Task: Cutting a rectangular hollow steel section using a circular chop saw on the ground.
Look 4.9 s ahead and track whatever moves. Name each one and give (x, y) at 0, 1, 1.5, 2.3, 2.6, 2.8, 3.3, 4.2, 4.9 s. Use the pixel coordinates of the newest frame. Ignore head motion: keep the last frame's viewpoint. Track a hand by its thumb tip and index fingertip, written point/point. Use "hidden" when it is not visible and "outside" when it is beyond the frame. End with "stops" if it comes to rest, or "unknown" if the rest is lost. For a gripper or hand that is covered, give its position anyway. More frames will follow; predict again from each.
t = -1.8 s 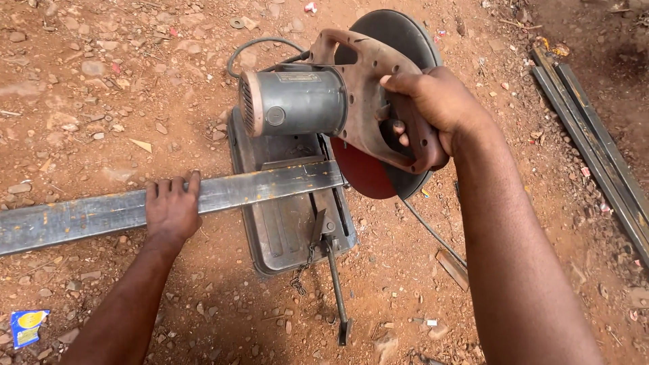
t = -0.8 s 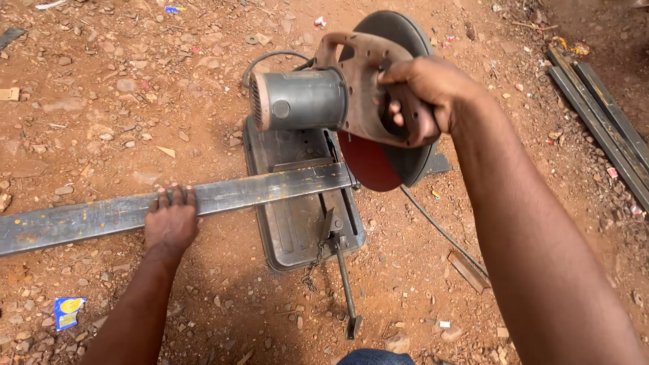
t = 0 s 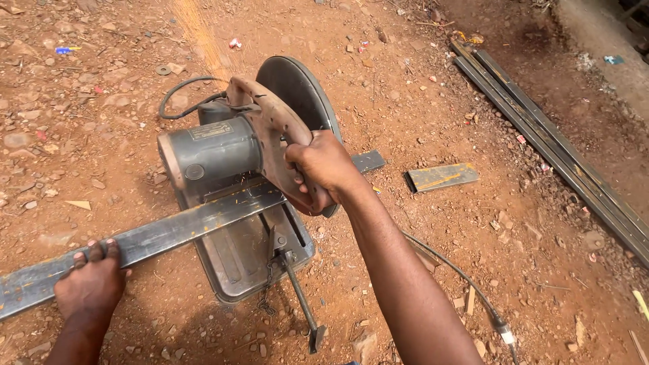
long rectangular steel tube: (142, 241) (152, 241) (151, 241) (152, 238) (150, 245) (150, 248) (151, 243) (163, 249) (166, 243)
chop saw with pivoting cutting head: (264, 142) (266, 144) (266, 145) (266, 146) (268, 144) (269, 139) (277, 148) (278, 144) (268, 125)
left hand: (125, 273)/(114, 243) (128, 277)/(112, 246) (128, 276)/(106, 247) (126, 273)/(103, 247) (126, 287)/(102, 240) (111, 275)/(111, 238) (126, 273)/(123, 240) (135, 270)/(137, 239) (154, 272)/(147, 224)
right hand: (290, 156)/(292, 161) (286, 163)/(288, 164) (285, 164)/(288, 165) (287, 172)/(289, 170) (283, 153)/(286, 156) (286, 140)/(292, 153) (298, 164)/(303, 173) (302, 162)/(306, 167) (282, 95)/(291, 105)

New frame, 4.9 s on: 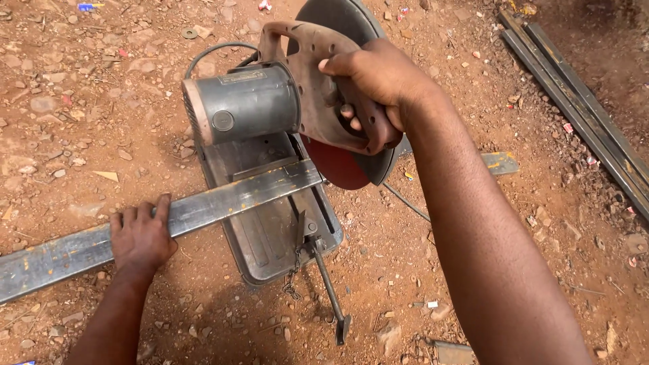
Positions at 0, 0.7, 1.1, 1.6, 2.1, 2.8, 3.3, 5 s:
long rectangular steel tube: (182, 215) (183, 217) (176, 210) (174, 215) (174, 214) (171, 212) (170, 210) (174, 205)
chop saw with pivoting cutting head: (304, 99) (302, 120) (301, 115) (308, 103) (305, 118) stops
left hand: (171, 244)/(165, 194) (157, 242)/(164, 202) (151, 231)/(152, 200) (160, 245)/(137, 214) (158, 245)/(133, 222) (151, 248)/(122, 227) (143, 243)/(115, 223) (138, 239)/(116, 215)
right hand: (324, 65)/(332, 77) (329, 109)/(330, 116) (334, 119)/(334, 129) (331, 75)/(332, 77) (334, 127)/(334, 135) (321, 133)/(328, 147) (317, 134)/(322, 150) (312, 132)/(312, 142)

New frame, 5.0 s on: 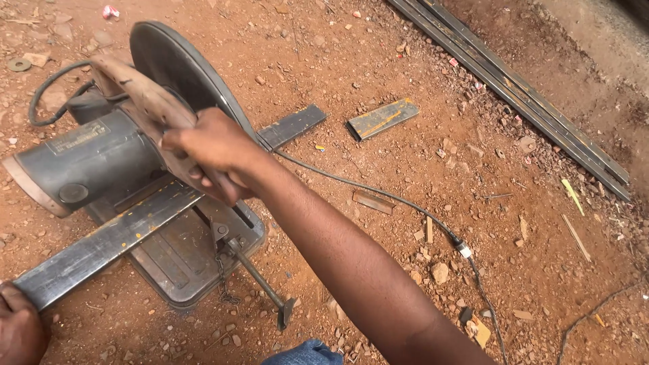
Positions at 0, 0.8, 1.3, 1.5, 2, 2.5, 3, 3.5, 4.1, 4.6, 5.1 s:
long rectangular steel tube: (81, 259) (84, 265) (85, 275) (87, 273) (91, 270) (92, 275) (85, 276) (80, 273) (91, 272) (78, 275) (72, 277)
chop saw with pivoting cutting head: (154, 134) (155, 141) (151, 141) (154, 142) (158, 119) (149, 122) (148, 138) (140, 116) (152, 127) (151, 142) (146, 118)
left hand: (46, 309)/(4, 292) (47, 325)/(12, 294) (58, 331)/(27, 299) (49, 320)/(22, 293) (54, 312)/(37, 270) (64, 308)/(61, 263) (53, 307)/(57, 267) (68, 315)/(53, 274) (55, 310)/(59, 278) (42, 309)/(46, 277) (65, 309)/(37, 281)
right hand: (169, 144)/(178, 155) (174, 155)/(190, 165) (176, 156)/(192, 161) (178, 156)/(195, 160) (160, 74)/(180, 87) (153, 80)/(178, 90) (176, 119)/(191, 128) (137, 54)/(176, 79) (161, 90)/(191, 103) (176, 123)/(191, 134) (164, 91)/(178, 94)

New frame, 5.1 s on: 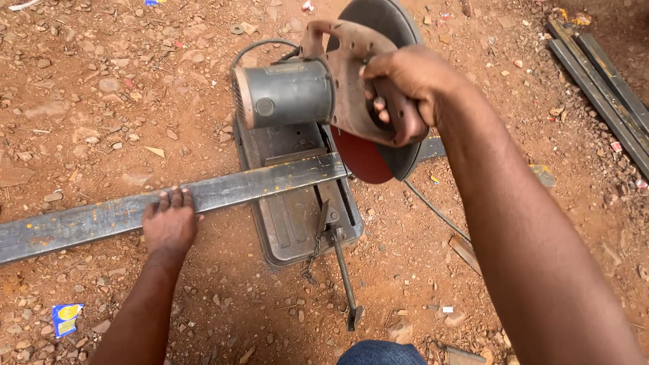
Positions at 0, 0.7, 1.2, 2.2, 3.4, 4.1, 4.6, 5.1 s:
long rectangular steel tube: (206, 196) (211, 195) (224, 187) (214, 191) (217, 198) (219, 191) (220, 197) (224, 197)
chop saw with pivoting cutting head: (339, 91) (331, 109) (326, 116) (340, 114) (349, 109) (346, 111) (345, 115) (349, 107)
left hand: (194, 217)/(185, 188) (186, 216)/(184, 194) (243, 201)/(235, 174) (193, 217)/(177, 193) (187, 205)/(179, 191) (191, 216)/(182, 193) (189, 212)/(189, 192) (200, 220)/(196, 184)
right hand: (366, 74)/(368, 80) (356, 125)/(358, 131) (338, 136)/(342, 154) (354, 134)/(355, 144) (357, 109)/(360, 123) (361, 131)/(365, 141) (364, 137)/(364, 141) (370, 107)/(371, 119)

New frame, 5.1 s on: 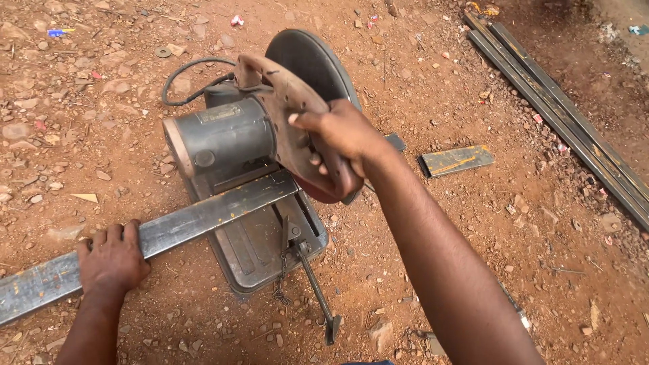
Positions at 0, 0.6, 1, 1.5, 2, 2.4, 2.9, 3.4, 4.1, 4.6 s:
long rectangular steel tube: (167, 232) (164, 230) (168, 228) (165, 223) (171, 235) (159, 234) (155, 234) stops
chop saw with pivoting cutting head: (277, 124) (272, 102) (272, 100) (268, 99) (275, 92) (260, 93) (260, 124) (268, 108) (265, 132) (268, 133)
left hand: (141, 263)/(132, 224) (141, 258)/(134, 212) (141, 249)/(140, 211) (146, 246)/(141, 206) (151, 260)/(152, 216) (154, 260)/(143, 210) (136, 257)/(134, 209) (138, 276)/(114, 242) (112, 275)/(107, 245) (122, 275)/(111, 247)
right hand: (297, 122)/(302, 132) (283, 51)/(296, 65) (286, 54)/(296, 69) (286, 62)/(301, 84) (281, 23)/(292, 38) (270, 25)/(283, 40) (290, 112)/(293, 125) (281, 64)/(298, 77) (298, 139)/(300, 144) (295, 148)/(298, 157)

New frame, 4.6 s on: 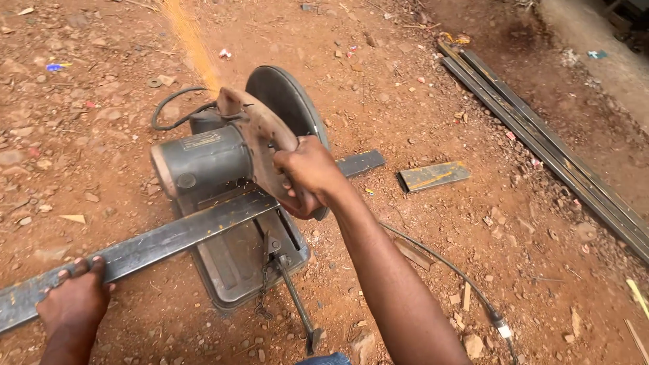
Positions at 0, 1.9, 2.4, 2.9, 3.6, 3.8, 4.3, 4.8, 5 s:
long rectangular steel tube: (142, 250) hidden (149, 247) (153, 248) (156, 253) (157, 257) (160, 249) (154, 248) (150, 250)
chop saw with pivoting cutting head: (251, 147) (253, 151) (255, 152) (261, 151) (264, 156) (263, 155) (262, 136) (245, 124) (242, 124)
right hand: (275, 160)/(279, 168) (270, 173)/(274, 173) (269, 165)/(270, 170) (279, 165)/(286, 177) (278, 171)/(284, 178) (281, 169)/(286, 174) (277, 125)/(283, 139) (261, 83)/(274, 91) (259, 87)/(271, 97)

